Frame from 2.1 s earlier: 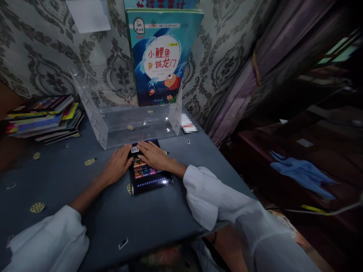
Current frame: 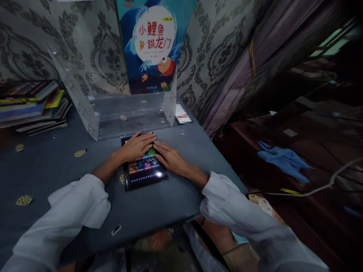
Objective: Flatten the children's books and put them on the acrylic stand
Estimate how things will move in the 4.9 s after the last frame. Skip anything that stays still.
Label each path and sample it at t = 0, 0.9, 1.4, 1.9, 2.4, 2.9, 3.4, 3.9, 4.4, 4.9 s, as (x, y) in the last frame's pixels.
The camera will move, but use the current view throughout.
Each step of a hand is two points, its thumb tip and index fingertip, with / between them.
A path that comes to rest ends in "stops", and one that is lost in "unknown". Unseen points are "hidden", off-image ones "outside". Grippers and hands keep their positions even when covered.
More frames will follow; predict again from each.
left hand: (151, 145)/(157, 139) (152, 148)/(158, 142) (150, 143)/(156, 138) (151, 145)/(157, 139) (153, 155)/(160, 148) (155, 160)/(162, 153) (159, 172)/(164, 163) (158, 183)/(165, 171) (144, 195)/(151, 179) (127, 203)/(135, 186)
right hand: (155, 155)/(149, 146) (158, 180)/(153, 157) (160, 178)/(154, 155) (158, 177)/(152, 156) (157, 176)/(152, 157) (159, 176)/(156, 166) (159, 174)/(164, 176) (167, 181)/(161, 180) (167, 182)/(161, 180) (151, 186)/(142, 183)

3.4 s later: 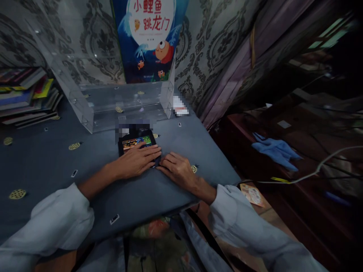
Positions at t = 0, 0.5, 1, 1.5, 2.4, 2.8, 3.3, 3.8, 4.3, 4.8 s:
dark blue military sports book: (138, 147) (138, 148) (138, 147) (136, 147) (141, 147) (150, 185) (147, 168) (142, 142) (143, 151) (143, 152)
left hand: (156, 163)/(162, 155) (156, 174)/(162, 163) (141, 185)/(148, 171) (125, 193)/(132, 177) (130, 184)/(131, 162) (132, 226)/(147, 200) (109, 174)/(123, 164) (111, 130)/(118, 131) (120, 140)/(123, 135) (124, 141)/(127, 135)
right hand: (156, 166)/(161, 167) (164, 172)/(158, 171) (164, 173)/(158, 171) (148, 177)/(139, 174) (135, 139)/(129, 132) (143, 177)/(134, 164) (176, 158)/(153, 159) (160, 141)/(152, 145) (159, 150)/(155, 143) (157, 148)/(155, 147)

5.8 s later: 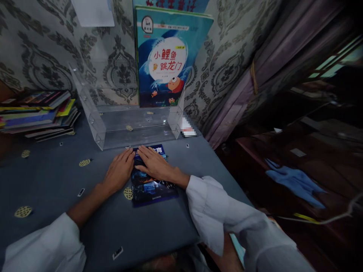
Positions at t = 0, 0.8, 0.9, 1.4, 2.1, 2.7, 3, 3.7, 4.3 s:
left hand: (132, 161)/(136, 154) (136, 160)/(139, 152) (141, 160)/(144, 151) (159, 154)/(162, 147) (159, 155)/(164, 149) (161, 164)/(168, 160) (161, 165)/(168, 161) (166, 183)/(174, 177) (168, 208)/(178, 196)
right hand: (134, 167)/(134, 152) (163, 148)/(156, 143) (166, 145)/(157, 142) (168, 143)/(158, 142) (165, 176)/(159, 162) (167, 180)/(160, 167) (169, 185)/(162, 172) (174, 200)/(169, 187) (177, 201)/(170, 181)

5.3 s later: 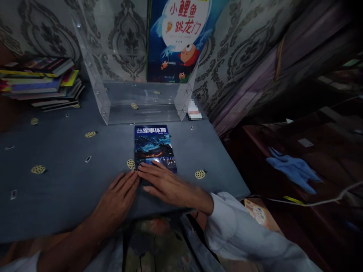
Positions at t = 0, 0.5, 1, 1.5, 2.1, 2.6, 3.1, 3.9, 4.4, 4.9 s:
dark blue military sports book: (154, 148) (154, 149) (154, 149) (155, 149) (160, 141) (158, 135) (158, 130) (171, 76) (182, 58) (183, 60)
left hand: (130, 193)/(142, 179) (130, 189)/(143, 178) (143, 163)/(143, 150) (139, 132)/(138, 129) (142, 107)/(154, 113) (131, 110)/(143, 110) (146, 136)/(151, 127) (153, 77)/(159, 62) (157, 69)/(159, 49) (163, 70)/(164, 58)
right hand: (144, 190)/(136, 174) (143, 137)/(138, 129) (163, 146)/(161, 135) (161, 152)/(161, 136) (172, 136)/(171, 120) (173, 135)/(180, 115) (180, 135)/(175, 126) (198, 86)/(194, 78) (200, 66)/(195, 58) (200, 67)/(196, 59)

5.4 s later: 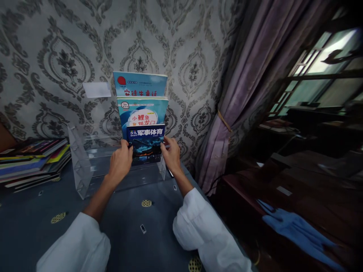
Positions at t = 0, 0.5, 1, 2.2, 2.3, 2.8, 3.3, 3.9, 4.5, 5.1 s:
right hand: (162, 143)/(160, 136) (163, 142)/(159, 135) (164, 142)/(158, 137) (160, 146)/(161, 133) (160, 146)/(162, 133) (159, 146)/(161, 133) (159, 146)/(161, 133) (161, 145)/(161, 135) (162, 141)/(164, 131) (166, 139)/(165, 126)

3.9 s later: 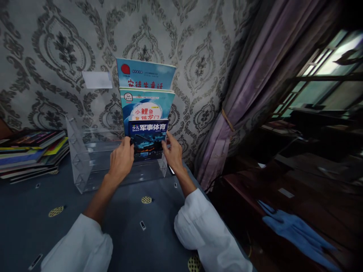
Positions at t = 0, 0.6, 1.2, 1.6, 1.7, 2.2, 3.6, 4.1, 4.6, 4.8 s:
dark book with colorful cover pictures: (35, 139) (35, 139) (35, 139) (35, 139) (35, 139) (35, 139) (21, 143) (24, 145) (21, 146) (20, 146)
left hand: (132, 145)/(131, 143) (130, 142)/(130, 139) (134, 141)/(131, 136) (130, 139)/(127, 130) (127, 140)/(125, 131) (65, 155)/(66, 147) (21, 154)/(23, 149) (25, 154)/(30, 147) unknown
right hand: (163, 141)/(164, 131) (165, 137)/(167, 127) (169, 136)/(170, 121) (169, 136)/(169, 119) (168, 136)/(168, 119) (155, 150)/(147, 136) (111, 235)/(102, 231) stops

